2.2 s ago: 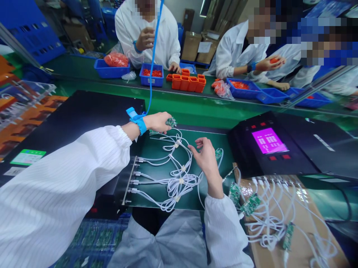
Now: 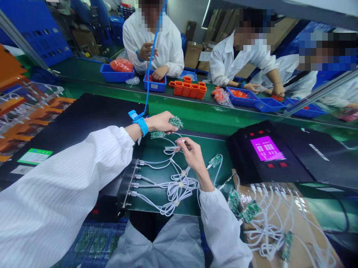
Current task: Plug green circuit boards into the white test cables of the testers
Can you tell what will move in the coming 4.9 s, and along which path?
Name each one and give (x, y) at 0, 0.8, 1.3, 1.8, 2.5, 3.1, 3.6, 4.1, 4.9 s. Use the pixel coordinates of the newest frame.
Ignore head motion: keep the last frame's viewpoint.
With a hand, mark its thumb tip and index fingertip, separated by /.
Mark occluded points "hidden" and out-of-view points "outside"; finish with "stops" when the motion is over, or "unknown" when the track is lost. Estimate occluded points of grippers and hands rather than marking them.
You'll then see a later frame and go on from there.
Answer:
bunch of green circuit boards: (176, 122) (179, 126) (178, 130) (177, 130) (179, 129) (176, 126) (172, 131) stops
green circuit board: hidden hidden hidden hidden (173, 136) (182, 139) (170, 145) stops
left hand: (179, 131)/(175, 131) (184, 137)/(178, 136) (184, 140)/(177, 138) (182, 143)/(177, 140) (188, 140)/(180, 141) (185, 138)/(172, 135) (173, 141)/(167, 141) (171, 142)/(167, 145) unknown
right hand: (178, 140)/(176, 142) (190, 134)/(186, 134) (188, 137)/(185, 138) (185, 139)/(182, 141) (191, 140)/(190, 140) (199, 136)/(199, 137) (177, 147)/(174, 144) (172, 148)/(167, 146) (169, 148)/(166, 146)

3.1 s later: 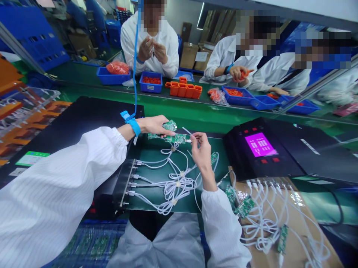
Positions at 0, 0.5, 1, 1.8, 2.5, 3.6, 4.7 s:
bunch of green circuit boards: (170, 126) (167, 131) (166, 133) (167, 133) (168, 133) (169, 133) (169, 127)
green circuit board: (177, 138) (166, 144) (163, 144) (164, 144) (164, 146) (166, 146) hidden
white test cable: (178, 183) (178, 183) (178, 183) (178, 183) (178, 183) (178, 183) (188, 175)
left hand: (179, 137)/(167, 134) (168, 141)/(163, 141) (167, 141)/(163, 144) unknown
right hand: (193, 135)/(193, 136) (172, 146)/(169, 144) (167, 148)/(163, 145) (165, 147)/(162, 146) (166, 148)/(164, 146) (165, 147)/(161, 146) (190, 163)/(189, 162)

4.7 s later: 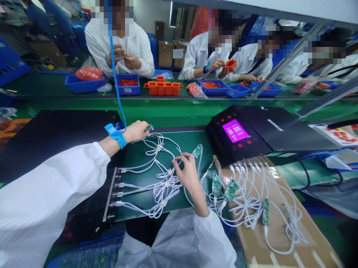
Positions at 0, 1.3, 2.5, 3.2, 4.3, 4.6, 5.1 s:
bunch of green circuit boards: (149, 129) (154, 136) (155, 140) (154, 144) stops
green circuit board: hidden hidden (157, 142) (155, 147) (148, 152) (149, 153) (150, 156)
white test cable: (169, 173) (168, 173) (166, 172) (165, 171) (166, 171) (166, 171) (169, 162)
left hand: (149, 134)/(146, 131) (157, 142)/(154, 144) (159, 151)/(153, 150) (158, 157)/(152, 155) (160, 155)/(149, 151) (160, 154)/(148, 150) (160, 160)/(149, 155)
right hand: (175, 160)/(174, 159) (171, 159)/(169, 156) (172, 151)/(172, 150) (168, 155)/(167, 156) (188, 149)/(187, 145) (181, 155)/(179, 149) (150, 164)/(145, 161)

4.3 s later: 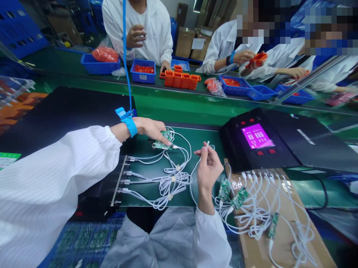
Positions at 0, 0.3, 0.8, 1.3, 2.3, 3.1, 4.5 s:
green circuit board: (162, 145) (163, 145) (163, 149) (162, 148) (163, 147) (163, 146) (171, 143)
white test cable: (178, 167) (178, 167) (182, 158) (183, 158) stops
white test cable: (164, 199) (164, 199) (164, 199) (164, 199) (164, 199) (164, 199) (169, 183)
left hand: (173, 150)/(162, 144) (173, 149)/(161, 143) (173, 155)/(161, 148) (171, 150)/(167, 139) (173, 148)/(167, 141) (174, 149)/(165, 144) (169, 137)/(166, 138)
right hand: (204, 148)/(202, 144) (195, 153)/(193, 146) (162, 157)/(158, 153) (164, 154)/(161, 152) (164, 152)/(160, 149) (161, 151)/(157, 149) (179, 177)/(177, 171)

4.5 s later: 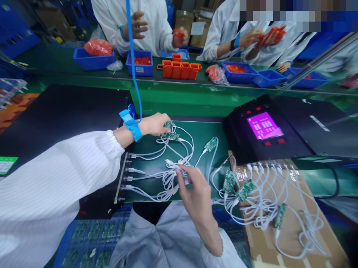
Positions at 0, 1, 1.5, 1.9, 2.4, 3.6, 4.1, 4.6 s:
green circuit board: hidden (178, 152) (177, 153) (176, 153) (176, 154) (166, 163) (159, 167) (160, 167)
white test cable: (171, 179) (176, 174) (176, 174) (176, 174) (176, 175) (177, 173) (177, 170) (178, 169)
left hand: (169, 131)/(166, 133) (178, 160)/(171, 161) (176, 161)/(168, 160) (176, 162)/(169, 161) (175, 162)/(169, 162) (182, 169)/(166, 178) (168, 169)/(165, 178) (169, 169)/(163, 166)
right hand: (181, 172)/(179, 167) (192, 168)/(189, 167) (188, 167)/(185, 169) (189, 166)/(184, 169) (187, 167)/(184, 169) (173, 177)/(170, 174) (162, 174)/(157, 172) (160, 173)/(156, 172)

